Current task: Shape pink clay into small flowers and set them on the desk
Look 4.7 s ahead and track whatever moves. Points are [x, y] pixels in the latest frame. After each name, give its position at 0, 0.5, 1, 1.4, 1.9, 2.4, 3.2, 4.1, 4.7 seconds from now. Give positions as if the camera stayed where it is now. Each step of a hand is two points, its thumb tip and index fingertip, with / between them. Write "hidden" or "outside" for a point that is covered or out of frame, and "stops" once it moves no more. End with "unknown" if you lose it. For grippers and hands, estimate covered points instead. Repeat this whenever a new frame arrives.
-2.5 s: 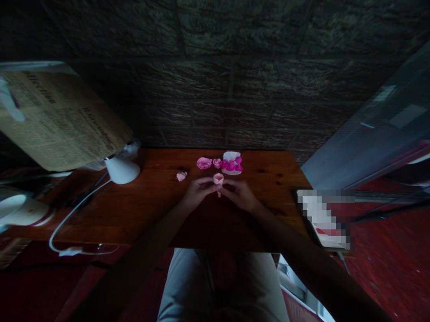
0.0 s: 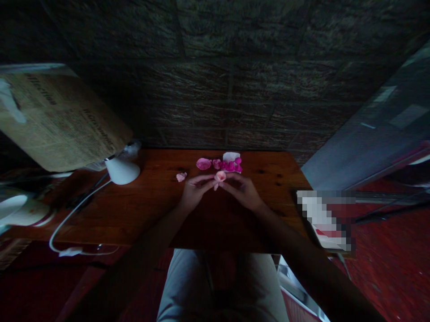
light pink clay lump: [181, 177] [181, 177] [181, 177] [181, 177] [181, 177] [181, 177] [181, 177] [181, 177] [196, 176]
left hand: [218, 182]/[216, 176] [218, 182]/[216, 180] [217, 182]/[215, 180] [218, 182]/[216, 176] [219, 186]/[217, 177] [217, 183]/[215, 179] [217, 182]/[218, 180] [216, 183]/[218, 188] [200, 174]/[197, 169]

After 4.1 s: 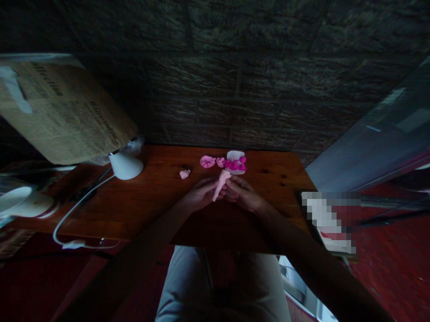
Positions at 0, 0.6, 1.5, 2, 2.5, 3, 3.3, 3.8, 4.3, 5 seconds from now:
pink clay flower with stem: [222, 182] [227, 180] [225, 194] stops
light pink clay lump: [185, 174] [200, 173] [224, 172] [226, 180] [224, 183] [225, 178] [225, 180] [223, 185] [224, 182] [191, 163]
left hand: [221, 181]/[223, 186] [205, 172]/[202, 166] [227, 179]/[225, 165] [230, 186]/[228, 173] [228, 188]/[224, 181] [224, 176]/[226, 167] [229, 184]/[230, 173] [224, 182]/[227, 176] [228, 181]/[228, 175] [198, 159]/[197, 161]
right hand: [226, 180]/[224, 185] [227, 181]/[227, 179] [232, 176]/[230, 168] [227, 182]/[225, 174] [226, 184]/[225, 179] [227, 182]/[226, 172] [227, 185]/[224, 179] [229, 183]/[228, 184] [228, 181]/[227, 178] [240, 173]/[240, 174]

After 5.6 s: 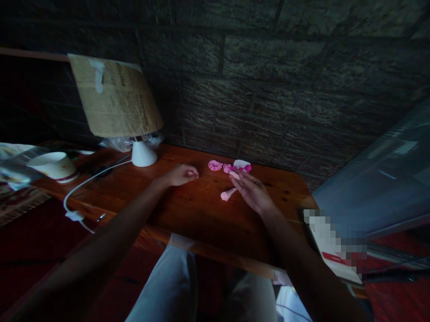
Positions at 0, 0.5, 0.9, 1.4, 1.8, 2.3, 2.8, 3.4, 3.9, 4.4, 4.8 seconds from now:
left hand: [197, 178]/[197, 179] [237, 183]/[241, 176] [231, 177]/[232, 175] [232, 180]/[234, 176] [234, 182]/[234, 177] [232, 182]/[233, 180] [232, 179]/[234, 175] [233, 182]/[233, 178] stops
right hand: [239, 175]/[236, 173] [238, 177]/[239, 172] [235, 179]/[234, 175] [235, 178]/[233, 176] [233, 179]/[231, 179] [233, 178]/[232, 184] [237, 178]/[235, 176] [231, 180]/[230, 177] [231, 182]/[230, 177] stops

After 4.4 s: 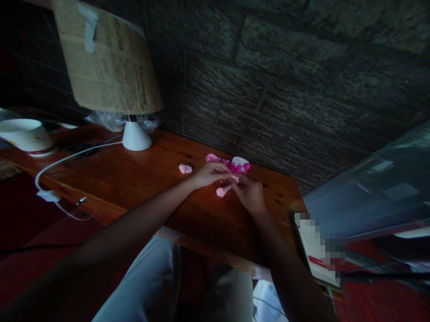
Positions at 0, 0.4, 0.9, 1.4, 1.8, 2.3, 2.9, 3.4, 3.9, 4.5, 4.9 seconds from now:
small pink clay petal piece: [235, 178] [235, 179] [239, 169] [240, 174] [240, 177] [240, 173] [237, 176] [236, 172] [236, 175] stops
left hand: [233, 176]/[232, 177] [232, 176]/[232, 177] [202, 165]/[202, 166] [189, 168]/[188, 166] [191, 165]/[187, 159] [240, 178]/[242, 169] [237, 182]/[242, 172] [237, 170]/[238, 171] [238, 174]/[238, 174] [237, 178]/[239, 174] [238, 174]/[237, 173]
right hand: [231, 179]/[227, 174] [231, 179]/[227, 175] [241, 170]/[237, 167] [241, 175]/[239, 166] [240, 176]/[237, 177] [241, 176]/[238, 171] [236, 175]/[232, 181] [240, 172]/[233, 176] [239, 173]/[232, 178] [238, 176]/[232, 177] [238, 177]/[231, 176]

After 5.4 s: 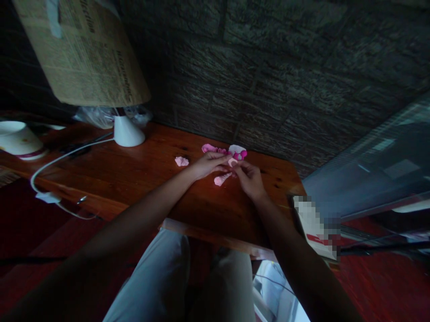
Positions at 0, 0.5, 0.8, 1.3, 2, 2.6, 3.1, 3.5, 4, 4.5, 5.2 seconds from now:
left hand: [232, 156]/[231, 161] [235, 160]/[227, 169] [236, 158]/[226, 171] [237, 156]/[227, 170] [238, 166]/[227, 174] [240, 169]/[232, 177] [235, 170]/[229, 176] [240, 165]/[232, 174] [238, 163]/[231, 172] [238, 167]/[227, 174] [234, 161]/[230, 167]
right hand: [231, 162]/[228, 168] [231, 162]/[230, 174] [230, 164]/[231, 175] [233, 162]/[231, 175] [239, 158]/[237, 178] [235, 160]/[236, 175] [235, 159]/[236, 177] [243, 156]/[236, 175] [238, 158]/[236, 172] stops

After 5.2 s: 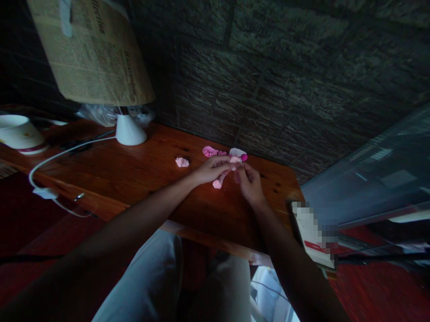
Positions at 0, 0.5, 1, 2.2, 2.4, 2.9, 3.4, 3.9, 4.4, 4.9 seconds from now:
left hand: [235, 165]/[231, 171] [237, 164]/[233, 170] [240, 166]/[233, 175] [238, 165]/[231, 171] [239, 166]/[234, 170] [237, 162]/[233, 161] [237, 166]/[234, 165] [235, 167]/[236, 162] [233, 167]/[233, 164] [235, 166]/[234, 166]
right hand: [237, 162]/[236, 175] [239, 161]/[235, 176] [241, 161]/[237, 175] [241, 160]/[239, 171] [241, 161]/[238, 169] [239, 161]/[237, 162] [237, 163]/[236, 164] [236, 165]/[235, 164] [235, 166]/[234, 166] [235, 164]/[239, 160]

